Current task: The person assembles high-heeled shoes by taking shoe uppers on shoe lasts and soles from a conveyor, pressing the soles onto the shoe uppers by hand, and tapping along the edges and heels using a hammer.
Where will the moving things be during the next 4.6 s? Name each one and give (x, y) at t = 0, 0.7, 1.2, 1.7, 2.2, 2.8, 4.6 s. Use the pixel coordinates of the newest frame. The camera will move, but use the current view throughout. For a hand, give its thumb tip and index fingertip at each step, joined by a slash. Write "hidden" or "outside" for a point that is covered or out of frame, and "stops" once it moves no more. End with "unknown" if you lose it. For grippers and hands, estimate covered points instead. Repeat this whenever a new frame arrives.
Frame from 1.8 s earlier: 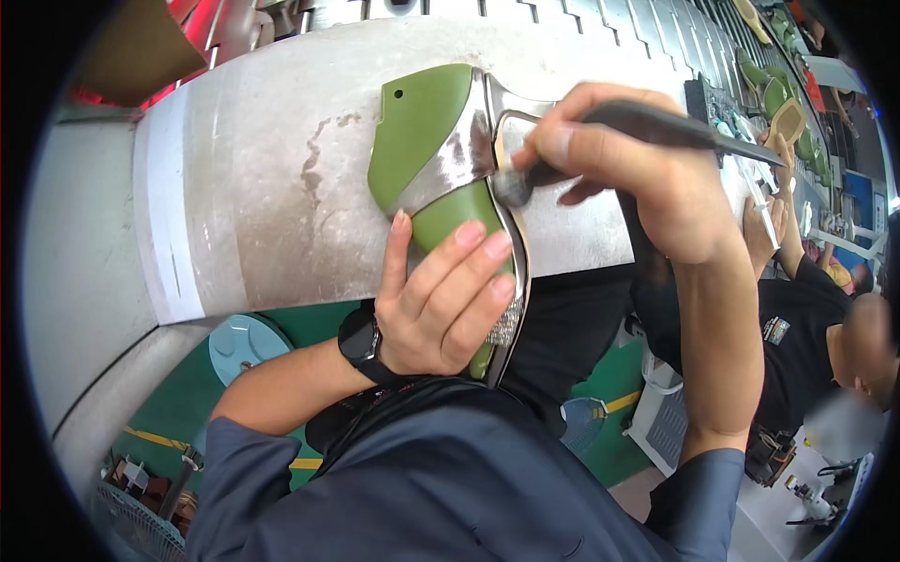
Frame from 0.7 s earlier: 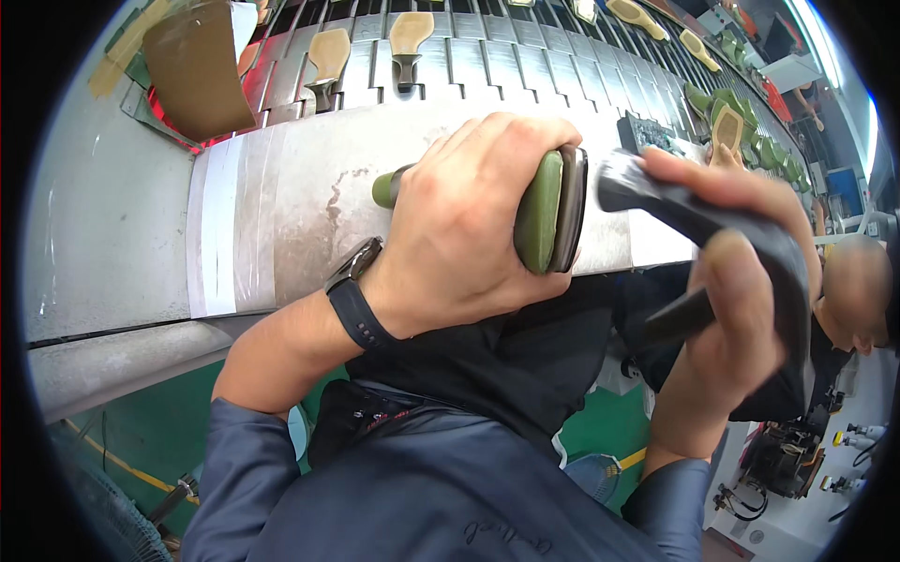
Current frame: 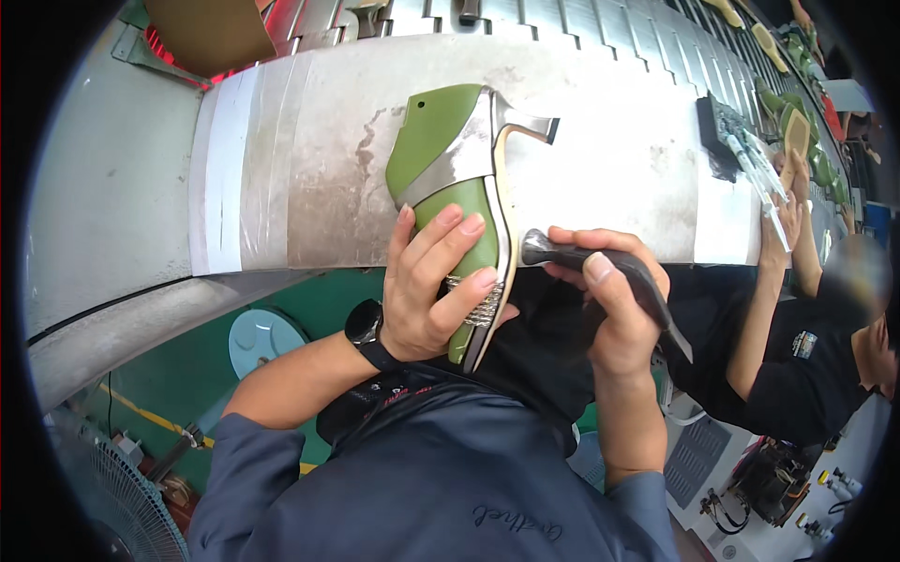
black cobbler's hammer: (619, 274) (602, 135) (632, 170) stops
silver heeled shoe on green last: (457, 197) (452, 198) (406, 153) (672, 22) stops
silver shoe upper on green last: hidden hidden outside outside outside outside (490, 211)
tan sole with heel: (468, 8) (468, 8) (468, 8) (468, 8) outside (617, 7) (655, 98)
left hand: (511, 304)/(487, 267) (500, 301)/(493, 284) (279, 195)/(317, 129) (470, 130)/(466, 90) outside outside (491, 319)/(537, 304)
right hand: (597, 250)/(586, 225) (525, 156)/(530, 155) (633, 197)/(592, 160) (685, 33)/(675, 33) (617, 31)/(625, 14) (612, 34)/(593, 33) (628, 143)/(624, 128)

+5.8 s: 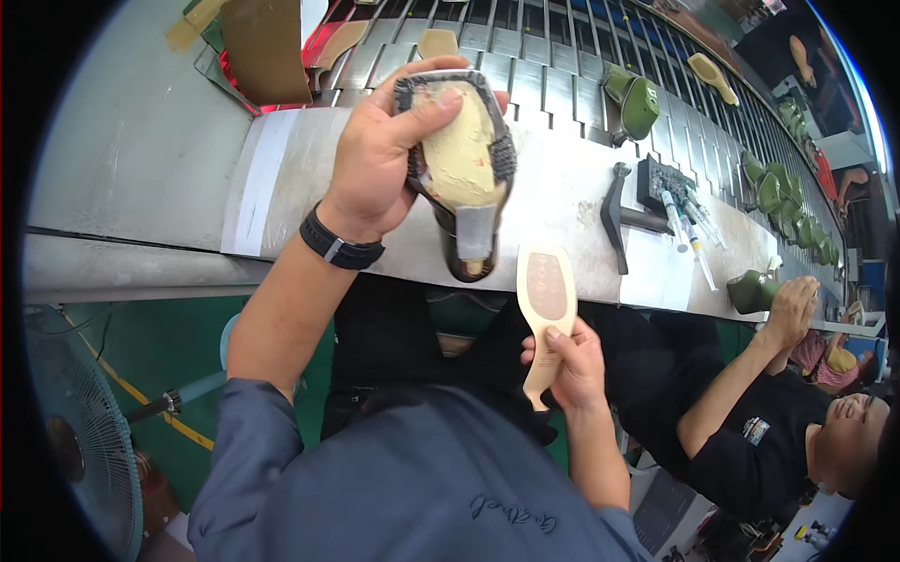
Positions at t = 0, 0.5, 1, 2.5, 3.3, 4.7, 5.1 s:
silver shoe upper on green last: (458, 169) (467, 195) (473, 170) (503, 201) (428, 190) (525, 213) (416, 231)
tan sole with heel: (546, 312) (529, 256) (525, 249) (567, 198) (487, 266) (539, 245) (445, 256)
left hand: (450, 90)/(467, 60) (462, 118)/(549, 145) (538, 239)/(553, 152) (515, 76)/(572, 95) (461, 201)/(486, 189) (409, 143)/(456, 153) (420, 159)/(439, 157)
right hand: (555, 323)/(543, 311) (540, 264)/(503, 266) (541, 268)/(500, 271) (588, 181)/(545, 190) (508, 287)/(482, 292) (633, 205)/(619, 175) (498, 262)/(510, 223)

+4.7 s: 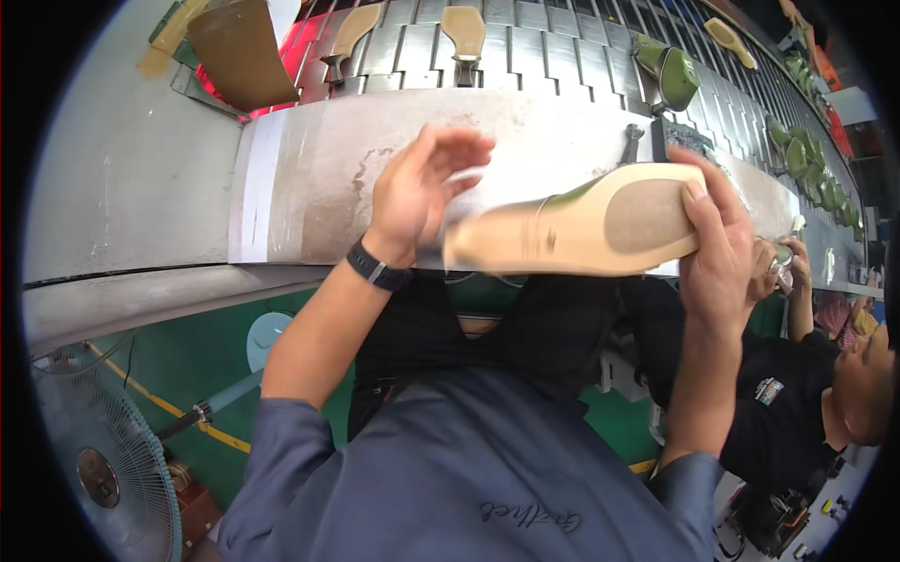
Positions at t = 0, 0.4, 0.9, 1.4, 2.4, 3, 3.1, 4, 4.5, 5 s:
silver shoe upper on green last: (570, 200) (453, 223) (439, 217) (432, 214) (462, 210) (469, 209) (455, 212) (453, 200) (445, 194) (477, 167)
tan sole with heel: (584, 232) (484, 246) (465, 249) (458, 244) (493, 211) (498, 209) (483, 213) (446, 235) (449, 238) (489, 204)
left hand: (432, 126)/(483, 133) (444, 142)/(465, 138) (383, 116)/(479, 151) (394, 120)/(473, 147) (482, 90)/(483, 104) (477, 79)/(481, 105) (469, 102)/(473, 106) (446, 253)/(434, 200) (463, 249)/(440, 199) (479, 174)/(481, 124)
right hand: (680, 189)/(662, 154) (538, 248)/(549, 206) (493, 220)/(470, 178) (478, 203)/(461, 168) (468, 176)/(501, 191) (479, 145)/(491, 149) (485, 165)/(489, 161) (463, 229)/(466, 173) (462, 215)/(464, 155) (645, 196)/(629, 157)

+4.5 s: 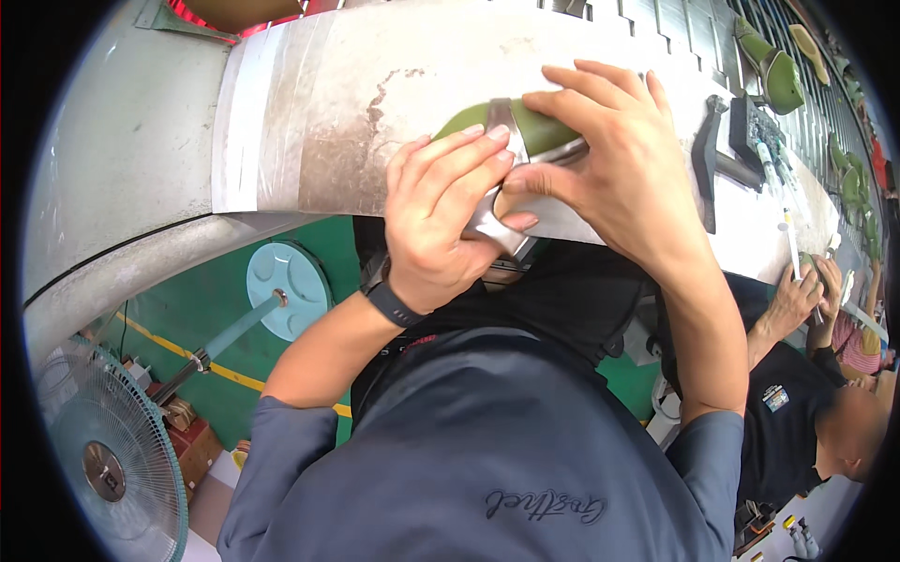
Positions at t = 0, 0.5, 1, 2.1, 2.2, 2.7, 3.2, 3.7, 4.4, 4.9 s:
black cobbler's hammer: (707, 157) (707, 157) (720, 178) (732, 93) (730, 102) (601, 232) (603, 240) (586, 238) (644, 198) (699, 177)
silver shoe upper on green last: (513, 140) (561, 113) (582, 111) (589, 111) (584, 115) (575, 114) (552, 125) (556, 122) (554, 120) (591, 115)
tan sole with heel: (513, 200) (572, 163) (601, 138) (603, 138) (598, 141) (596, 137) (554, 166) (571, 152) (551, 166) (596, 139)
left hand: (526, 213)/(509, 148) (564, 123)/(573, 58) (589, 94)/(611, 49) (583, 95)/(616, 47) (581, 95)/(612, 48) (580, 91)/(594, 59) (557, 100)/(553, 78) (562, 101)/(552, 79) (575, 112)/(557, 68) (601, 143)/(580, 81)
right hand: (531, 170)/(544, 93) (727, 184)/(721, 138) (689, 146)/(676, 124) (682, 70)/(671, 54) (677, 86)/(668, 66) (571, 201)/(596, 167) (573, 202)/(594, 168) (553, 208)/(570, 173) (596, 183)/(596, 156) (647, 139)/(659, 114)

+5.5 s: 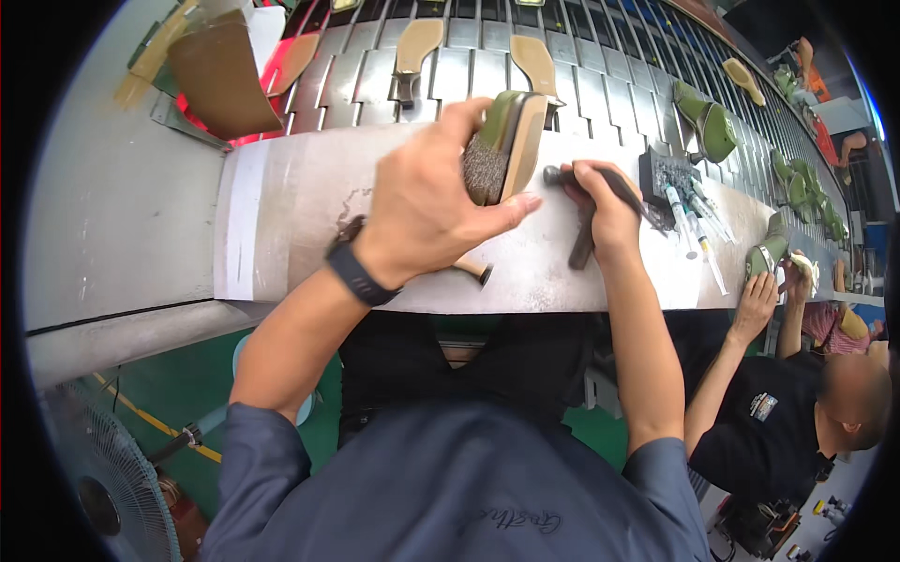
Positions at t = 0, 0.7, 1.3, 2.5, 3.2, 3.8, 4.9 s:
black cobbler's hammer: (602, 190) (686, 280) (563, 313) (549, 364) (571, 242) (536, 173) (596, 291)
silver shoe upper on green last: (489, 162) (526, 248) (431, 230) (432, 240) (442, 257) (459, 269) (446, 236)
tan sole with heel: (523, 157) (555, 264) (470, 237) (475, 241) (481, 243) (489, 233) (484, 235)
left hand: (521, 198)/(495, 108) (539, 276)/(568, 190) (487, 302)/(465, 258) (475, 295)/(459, 264) (469, 297)/(468, 273) (477, 306)/(476, 282) (465, 287)/(464, 261)
right hand: (580, 163)/(574, 160) (645, 303)/(630, 240) (533, 299)/(525, 285) (498, 355)/(495, 332) (519, 236)/(509, 226) (475, 183)/(475, 186) (564, 279)/(560, 249)

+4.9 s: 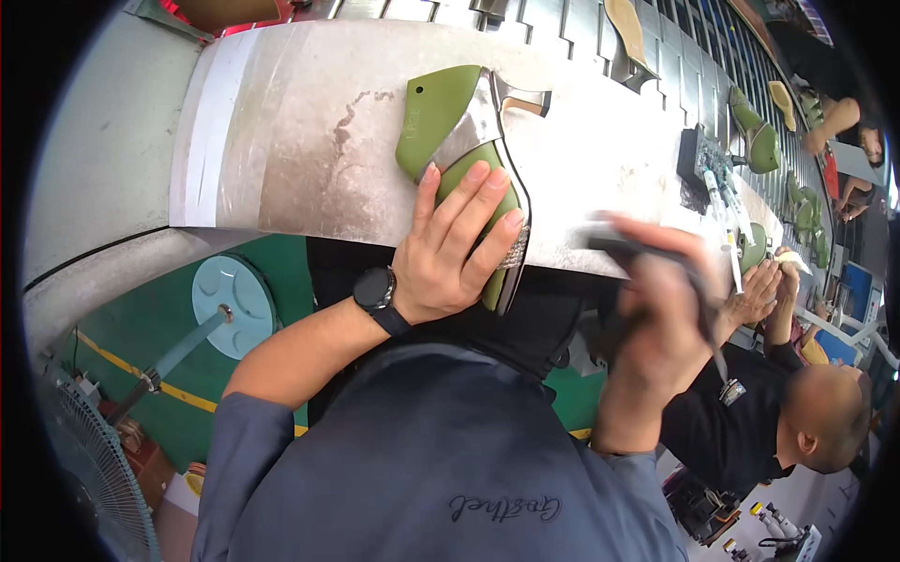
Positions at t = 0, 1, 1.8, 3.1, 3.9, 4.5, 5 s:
black cobbler's hammer: (661, 274) (606, 265) (560, 189) stops
silver shoe upper on green last: (464, 169) (466, 156) (625, 43) (724, 109) stops
tan sole with heel: (516, 176) (516, 162) (607, 73) (720, 90) stops
tan sole with heel: (627, 37) (627, 37) (627, 37) outside (494, 10) (568, 111) (447, 91)
silver shoe upper on green last: hidden hidden outside outside (388, 78) (309, 155) (302, 146)
left hand: (497, 235)/(513, 205) (497, 236)/(511, 192) (391, 163)/(381, 133) (395, 204)/(393, 178) (385, 137)/(363, 80) (286, 133)/(321, 108) (275, 128)/(313, 91)
right hand: (652, 259)/(647, 222) (575, 241)/(571, 214) (681, 63)/(650, 38) outside (507, 27)/(459, 57) (539, 92)/(515, 104) (541, 94)/(474, 103)

